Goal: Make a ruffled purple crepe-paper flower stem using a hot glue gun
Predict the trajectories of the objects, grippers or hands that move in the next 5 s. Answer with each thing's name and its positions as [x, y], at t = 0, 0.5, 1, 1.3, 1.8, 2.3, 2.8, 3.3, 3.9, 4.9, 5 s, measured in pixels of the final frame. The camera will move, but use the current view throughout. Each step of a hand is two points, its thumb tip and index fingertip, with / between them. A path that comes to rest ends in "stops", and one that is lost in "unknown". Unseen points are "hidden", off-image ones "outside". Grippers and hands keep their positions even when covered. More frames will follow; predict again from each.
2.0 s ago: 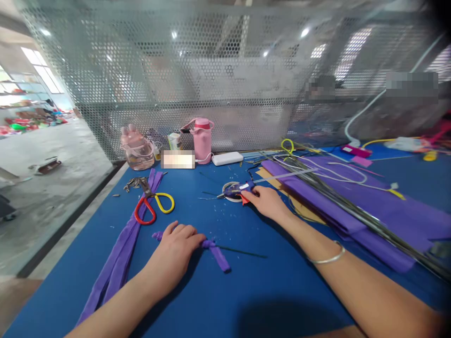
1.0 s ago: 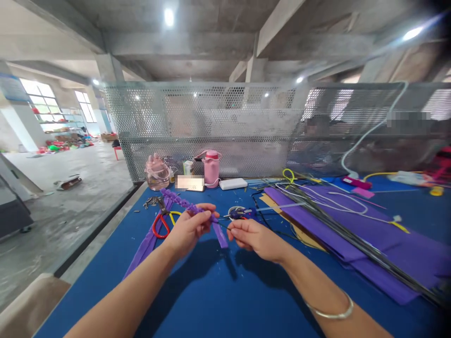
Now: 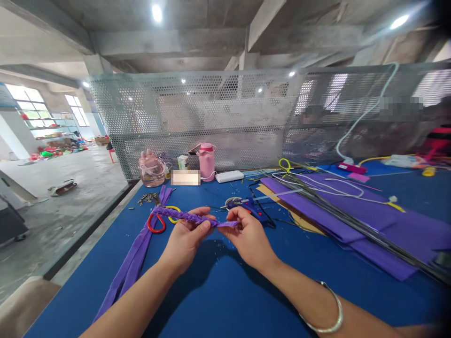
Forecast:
ruffled purple crepe-paper flower stem: [197, 219] [198, 220] [195, 218] [194, 219] [192, 223] [192, 229] [191, 235] [208, 263] [229, 237] [207, 249] [206, 246]
left hand: [212, 220]/[208, 209] [213, 218]/[212, 215] [212, 217]/[210, 217] [217, 222]/[214, 221] [212, 216]/[208, 219] [216, 223]/[213, 220] [213, 227]/[212, 224] [217, 240]/[222, 225] [230, 238]/[236, 242] [213, 249]/[216, 252] [212, 247]/[215, 248]
right hand: [217, 224]/[227, 222] [229, 223]/[226, 220] [228, 231]/[224, 239] [225, 220]/[232, 229] [228, 231]/[224, 238] [227, 217]/[233, 216] [225, 220]/[222, 225] [234, 223]/[232, 223] [228, 236]/[225, 233] [244, 212]/[252, 215] [247, 210]/[251, 212]

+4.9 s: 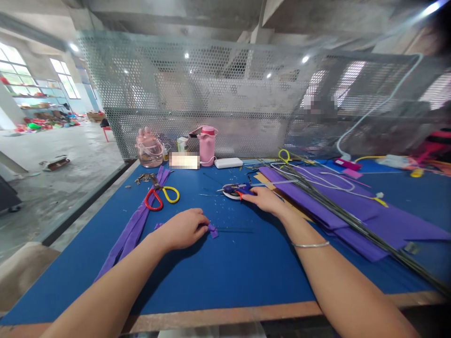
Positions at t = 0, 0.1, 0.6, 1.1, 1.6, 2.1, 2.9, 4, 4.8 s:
ruffled purple crepe-paper flower stem: [203, 227] [202, 225] [202, 225] [201, 225] [202, 225] [202, 226] [200, 217] [196, 199] [193, 202]
blue hot glue gun: [241, 191] [244, 191] [241, 194] [237, 205] [236, 209] [238, 209] [226, 190] stops
left hand: [210, 227]/[212, 231] [209, 226]/[211, 227] [208, 224]/[208, 225] [207, 224]/[207, 225] [207, 224]/[206, 224] [207, 225]/[206, 225] [203, 213]/[207, 217] [212, 196]/[209, 203] [215, 202]/[213, 203]
right hand: [241, 197]/[248, 200] [244, 195]/[247, 197] [238, 203]/[238, 196] [240, 210]/[239, 210] [237, 217]/[237, 215] [241, 214]/[244, 213] [230, 198]/[226, 194] [221, 211]/[223, 206] [216, 209]/[226, 203]

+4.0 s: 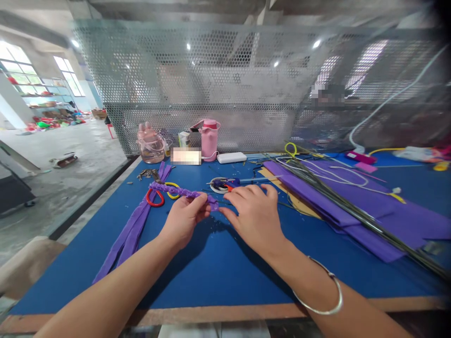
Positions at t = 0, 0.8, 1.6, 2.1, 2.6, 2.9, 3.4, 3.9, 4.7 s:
ruffled purple crepe-paper flower stem: [195, 195] [192, 199] [212, 218] [234, 203] [233, 205] [222, 212] [186, 220] stops
long purple crepe-paper strip: hidden hidden hidden hidden hidden hidden hidden [126, 244] [122, 174]
left hand: [211, 193]/[210, 200] [215, 199]/[213, 199] [222, 221]/[222, 213] [229, 215]/[230, 229] [234, 230]/[231, 240] [229, 217]/[222, 207] [168, 187]/[165, 189] [152, 207]/[144, 206] [101, 170]/[91, 166]
right hand: [221, 207]/[223, 202] [217, 205]/[227, 199] [230, 192]/[218, 199] [236, 184]/[234, 191] [228, 190]/[231, 196] [213, 205]/[218, 207] [229, 188]/[230, 188] [171, 208]/[170, 204] [151, 194]/[155, 187]

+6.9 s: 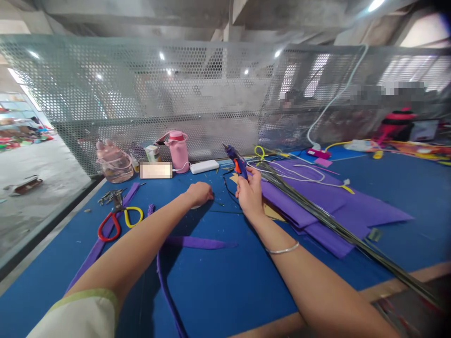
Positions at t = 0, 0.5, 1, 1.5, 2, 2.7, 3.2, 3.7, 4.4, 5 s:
blue hot glue gun: hidden hidden [232, 166] [229, 169] [226, 170] [208, 191] [204, 194] stops
thin dark green wire stem: [225, 212] [225, 212] [225, 212] [225, 212] [225, 212] [223, 235] [207, 248] [182, 270] [211, 267] [205, 293]
left hand: [213, 199]/[212, 193] [193, 206]/[192, 200] [197, 199]/[200, 195] [197, 202]/[200, 203] [197, 200]/[201, 197] [204, 213]/[206, 217] [157, 189]/[166, 183] [192, 250]/[190, 252] [180, 210]/[181, 218] [167, 222]/[179, 225]

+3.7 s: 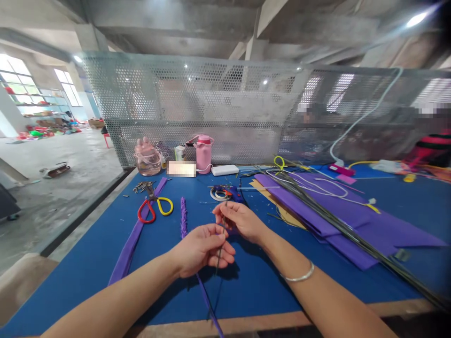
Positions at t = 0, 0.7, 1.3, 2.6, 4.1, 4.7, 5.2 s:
long purple crepe-paper strip: [203, 289] [203, 289] [203, 289] [203, 289] [213, 251] [222, 236] [192, 288]
thin dark green wire stem: [220, 252] [245, 253] [245, 270] [250, 282] [267, 256] hidden hidden
left hand: [234, 235]/[226, 239] [220, 201]/[216, 210] [214, 209]/[217, 214] [198, 201]/[205, 206] [214, 218]/[214, 212] [193, 201]/[193, 201] outside
right hand: [219, 205]/[214, 215] [214, 227]/[214, 226] [213, 226]/[219, 235] [220, 221]/[222, 231] [229, 220]/[239, 223] [222, 250]/[224, 252] [241, 209]/[240, 211]

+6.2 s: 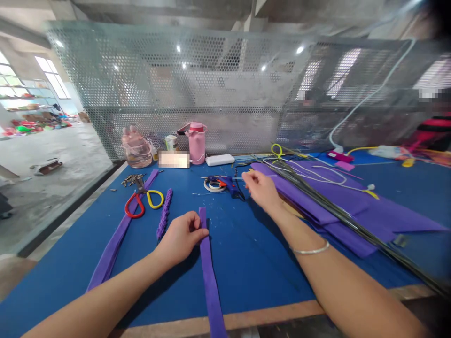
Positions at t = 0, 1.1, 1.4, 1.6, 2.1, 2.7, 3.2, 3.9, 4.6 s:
blue hot glue gun: [229, 184] [241, 174] [234, 180] [231, 171] [231, 175] [227, 198] [222, 204] [219, 204] [229, 195]
long purple crepe-paper strip: [209, 272] [207, 261] stops
right hand: [236, 175]/[238, 187] [241, 173]/[239, 181] [231, 174]/[229, 181] [231, 165]/[226, 172] [227, 167]/[223, 178] [226, 201]/[229, 210] [220, 208]/[231, 219] [218, 208]/[215, 210] [227, 194]/[230, 201]

